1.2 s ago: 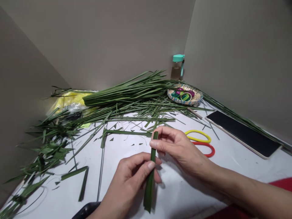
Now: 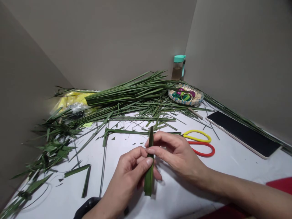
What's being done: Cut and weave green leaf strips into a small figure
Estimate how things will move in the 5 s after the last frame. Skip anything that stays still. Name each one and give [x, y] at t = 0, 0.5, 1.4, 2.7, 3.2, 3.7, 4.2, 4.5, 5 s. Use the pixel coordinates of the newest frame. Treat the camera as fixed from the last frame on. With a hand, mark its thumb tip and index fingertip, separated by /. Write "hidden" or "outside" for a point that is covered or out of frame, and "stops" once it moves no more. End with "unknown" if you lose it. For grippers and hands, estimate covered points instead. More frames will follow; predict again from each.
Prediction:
short folded green leaf strip: [150, 162] [151, 157] [149, 179] [151, 178] [151, 177] [149, 175] [149, 172] [152, 173] [150, 161]
left hand: [156, 155]/[152, 166] [158, 158]/[148, 166] [153, 155]/[157, 167] [155, 156]/[160, 165] [152, 157]/[155, 170] [151, 155]/[159, 167] [148, 152]/[156, 161] [156, 160]/[162, 160] [157, 157]/[158, 165]
right hand: [147, 148]/[151, 154] [148, 145]/[149, 148] [159, 167]/[144, 162] [161, 169]/[143, 161] [164, 176]/[143, 164] [161, 177]/[146, 167] [162, 175]/[146, 165] [162, 173]/[149, 163] [153, 144]/[146, 139]

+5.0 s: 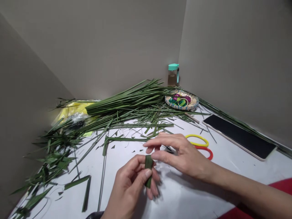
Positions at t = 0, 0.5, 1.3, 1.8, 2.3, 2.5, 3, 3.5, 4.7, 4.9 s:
short folded green leaf strip: [148, 168] [149, 169] [142, 170] [127, 164] [126, 165] [126, 163] [133, 167] stops
scissors with red and yellow handles: [190, 142] [190, 142] [190, 142] [177, 149] [162, 156] [159, 165] [155, 175] [156, 177] stops
left hand: [155, 164]/[157, 172] [153, 166]/[156, 177] [145, 159]/[149, 175] [126, 151]/[134, 164] [123, 152]/[132, 163] [125, 153]/[133, 163] [131, 159]/[140, 165] stops
right hand: [150, 151]/[144, 147] [149, 154]/[148, 160] [162, 143]/[161, 147] unknown

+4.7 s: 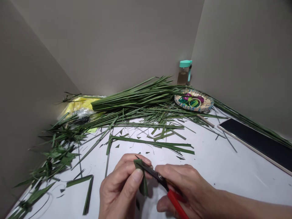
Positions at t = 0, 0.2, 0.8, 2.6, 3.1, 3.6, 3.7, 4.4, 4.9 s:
short folded green leaf strip: [143, 178] [143, 179] [143, 179] outside outside outside outside hidden hidden
scissors with red and yellow handles: [168, 189] [168, 190] [168, 190] hidden [203, 141] stops
partly woven leaf figure with long strips: [125, 139] [125, 139] [125, 139] [125, 139] [124, 140] [116, 128] [111, 125] [117, 125] [99, 131]
left hand: [141, 167]/[151, 178] [141, 167]/[151, 177] [142, 166]/[150, 180] outside unknown
right hand: [151, 208]/[164, 196] [153, 201]/[165, 195] [154, 195]/[169, 197] unknown

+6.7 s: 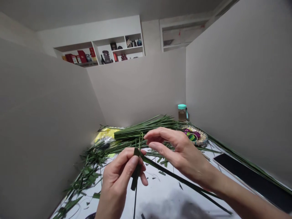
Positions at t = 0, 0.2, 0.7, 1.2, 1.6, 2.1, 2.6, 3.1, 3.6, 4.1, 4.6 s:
short folded green leaf strip: [136, 164] [141, 171] [152, 166] [159, 145] [156, 155] [157, 156] [155, 158] [156, 161] [153, 167] [154, 173] [150, 176]
partly woven leaf figure with long strips: [146, 160] [151, 164] [159, 168] [146, 162] [150, 166] [149, 167] [148, 167] [151, 170] [155, 175] [159, 183] [158, 175]
left hand: [138, 155]/[146, 159] [146, 159]/[152, 170] [154, 163]/[158, 176] [142, 159]/[136, 148] [146, 164]/[144, 163] [146, 166]/[143, 162] [146, 164]/[143, 159] [149, 168]/[145, 159] [150, 170]/[144, 161] [154, 179]/[142, 166] [157, 171]/[151, 171]
right hand: [150, 143]/[144, 143] [148, 154]/[136, 157] [156, 156]/[150, 163] [167, 139]/[167, 140] [164, 149]/[163, 149] [165, 151]/[165, 151] [163, 153]/[164, 152] [169, 158]/[164, 158] [163, 160]/[161, 159] [168, 170]/[165, 168] [158, 168]/[160, 160]

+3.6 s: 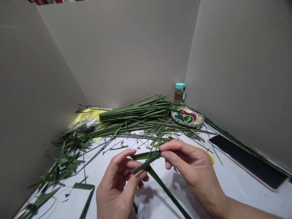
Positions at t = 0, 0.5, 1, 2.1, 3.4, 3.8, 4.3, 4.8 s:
short folded green leaf strip: [147, 161] [150, 172] [143, 172] [148, 180] [151, 177] [151, 177] [154, 182] [152, 184]
partly woven leaf figure with long strips: [150, 170] [155, 181] [154, 170] [160, 174] [153, 168] [152, 169] [155, 170] [152, 171]
left hand: [143, 164]/[134, 152] [148, 175]/[131, 159] [152, 166]/[144, 164] [157, 170]/[150, 168] [150, 167]/[152, 181] [151, 170]/[154, 181] [154, 168]/[154, 182] [156, 166]/[162, 160]
right hand: [161, 151]/[160, 151] [168, 165]/[167, 166] [153, 161]/[157, 150] [155, 167]/[157, 170] [156, 170]/[158, 173] [156, 169]/[155, 173] [153, 168]/[158, 173] [152, 169]/[156, 174]

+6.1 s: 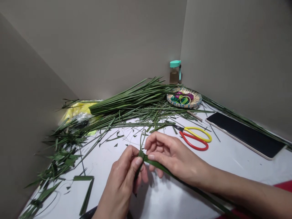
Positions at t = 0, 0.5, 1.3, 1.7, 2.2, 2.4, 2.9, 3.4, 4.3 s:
short folded green leaf strip: [138, 170] [133, 168] [132, 169] [131, 169] [132, 170] [132, 168] [134, 172] [136, 175] [138, 172]
partly woven leaf figure with long strips: [144, 157] [140, 155] [137, 155] [136, 154] [135, 155] [135, 153] [137, 158] [141, 159] [143, 160]
left hand: [144, 152]/[144, 168] [138, 151]/[137, 163] [135, 151]/[135, 165] [134, 151]/[134, 165] [136, 152]/[136, 167] [134, 152]/[135, 165] [138, 153]/[138, 169] [140, 156]/[143, 171] [142, 153]/[141, 171]
right hand: [146, 155]/[146, 153] [153, 153]/[148, 160] [143, 160]/[144, 165] [143, 157]/[141, 161] [144, 158]/[143, 169] [145, 153]/[144, 166] [143, 157]/[141, 170] [146, 158]/[149, 170] [152, 163]/[146, 174]

